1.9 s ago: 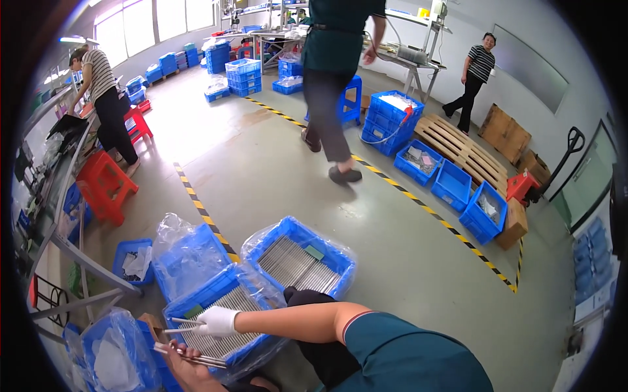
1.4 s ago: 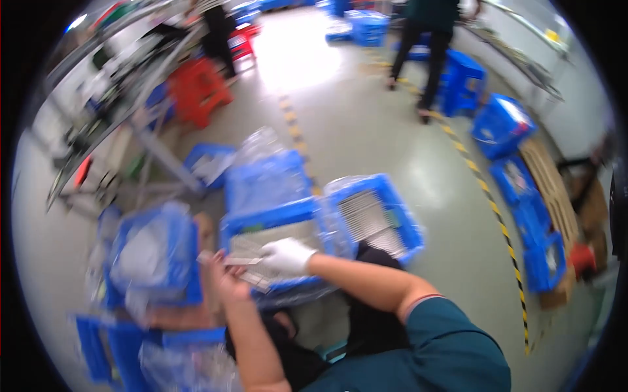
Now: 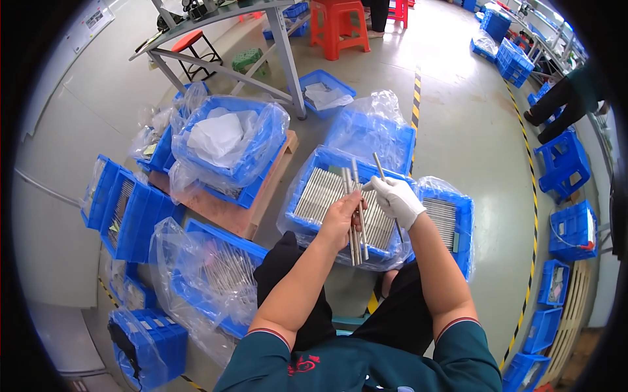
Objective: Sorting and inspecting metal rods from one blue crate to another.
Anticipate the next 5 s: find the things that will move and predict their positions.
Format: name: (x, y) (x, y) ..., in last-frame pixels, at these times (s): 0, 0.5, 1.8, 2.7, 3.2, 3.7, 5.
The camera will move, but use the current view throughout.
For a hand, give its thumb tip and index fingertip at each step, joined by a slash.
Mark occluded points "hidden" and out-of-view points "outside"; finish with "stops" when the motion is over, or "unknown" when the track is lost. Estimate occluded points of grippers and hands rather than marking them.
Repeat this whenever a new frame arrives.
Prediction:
bunch of steel rods: (354, 218) (365, 232) (339, 206) (342, 208) (344, 210) (371, 233) (385, 187)
left hand: (358, 191)/(364, 207) (373, 207)/(376, 224) (329, 177)/(345, 188) (338, 180)/(352, 190) (347, 186)/(357, 197) (385, 216)/(384, 230) (331, 174)/(339, 179)
right hand: (374, 178)/(369, 189) (420, 148)/(419, 163) (370, 209)/(361, 188) (363, 205)/(358, 214) (359, 194)/(358, 207) (413, 150)/(408, 162) (383, 206)/(391, 209)

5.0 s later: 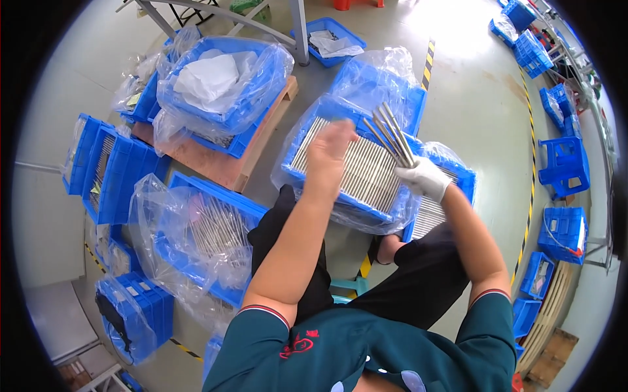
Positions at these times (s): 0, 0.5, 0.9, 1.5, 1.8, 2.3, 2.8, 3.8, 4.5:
bunch of steel rods: (399, 149) (392, 190) (359, 196) (383, 181) hidden hidden hidden hidden hidden
single steel rod: hidden (327, 135) (318, 143) (347, 146) (347, 147) (347, 148) (351, 150) (350, 154) (359, 161)
left hand: (348, 127)/(356, 134) (313, 124)/(329, 136) (320, 127)/(338, 145) (337, 135)/(353, 151) unknown
right hand: (395, 170)/(403, 174) (415, 190)/(414, 185) (382, 175)/(384, 172) (398, 169)/(396, 169) (378, 168)/(376, 165) (391, 182)/(392, 183) (389, 186)/(390, 186) (378, 157)/(384, 158) (464, 214)/(464, 212)

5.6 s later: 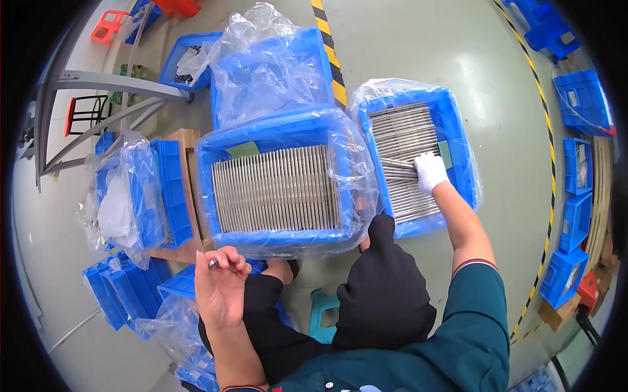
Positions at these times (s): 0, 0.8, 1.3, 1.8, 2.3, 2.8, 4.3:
single steel rod: (213, 264) (181, 265) (198, 253) (192, 260) (197, 243) (209, 261) (240, 293)
bunch of steel rods: (405, 168) (420, 174) (234, 249) (235, 255) (235, 254) (236, 219) (219, 225)
left hand: (197, 252)/(223, 266) (164, 259)/(189, 268) (147, 245)/(171, 241) (159, 251)/(188, 247) (190, 244)/(213, 237) (197, 256)/(220, 257) (220, 261)/(235, 257)
right hand: (424, 174)/(422, 168) (417, 184)/(421, 191) (239, 270)/(248, 261) (231, 269)/(240, 262) (225, 263)/(235, 260) (224, 238)/(235, 228) (221, 248)/(234, 235)

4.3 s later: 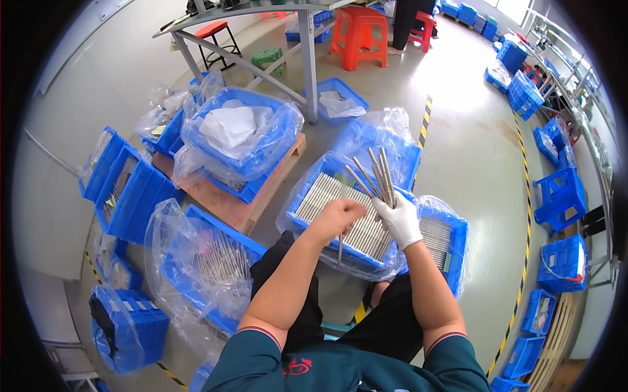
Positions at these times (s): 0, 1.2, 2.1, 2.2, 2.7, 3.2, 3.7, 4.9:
single steel rod: (341, 238) (342, 209) (347, 216) (350, 219) hidden hidden hidden hidden
bunch of steel rods: (383, 190) (379, 199) (381, 204) (381, 204) (392, 195) (429, 191) (379, 198) (381, 208)
left hand: (365, 207)/(363, 214) (356, 193)/(363, 198) (361, 199)/(370, 204) (362, 201)/(370, 205) (375, 209)/(378, 226) (374, 213)/(377, 233) (375, 216)/(382, 231) (348, 190)/(361, 194)
right hand: (375, 200)/(377, 202) (366, 206)/(369, 205) (371, 205)/(370, 207) (371, 204)/(369, 207) (382, 192)/(384, 200) (428, 174)/(429, 188) (369, 200)/(370, 204) (373, 211)/(373, 208)

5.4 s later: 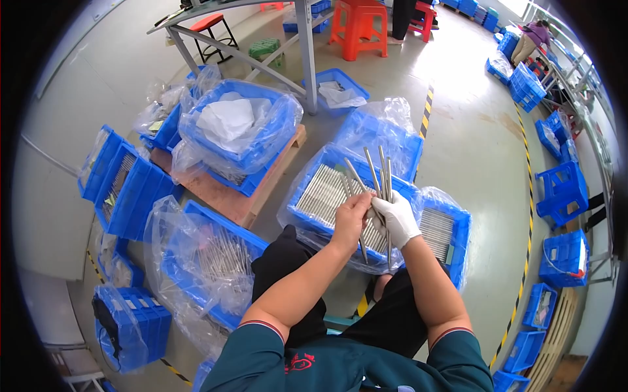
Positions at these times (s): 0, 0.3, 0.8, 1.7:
bunch of steel rods: (385, 201) (401, 190) (431, 180) (393, 198)
left hand: (366, 194)/(374, 198) (365, 193)/(370, 208) (385, 217)/(385, 235) (356, 186)/(365, 197)
right hand: (376, 197)/(374, 200) (388, 184)/(387, 190) (427, 162)/(426, 175) (383, 189)/(382, 201)

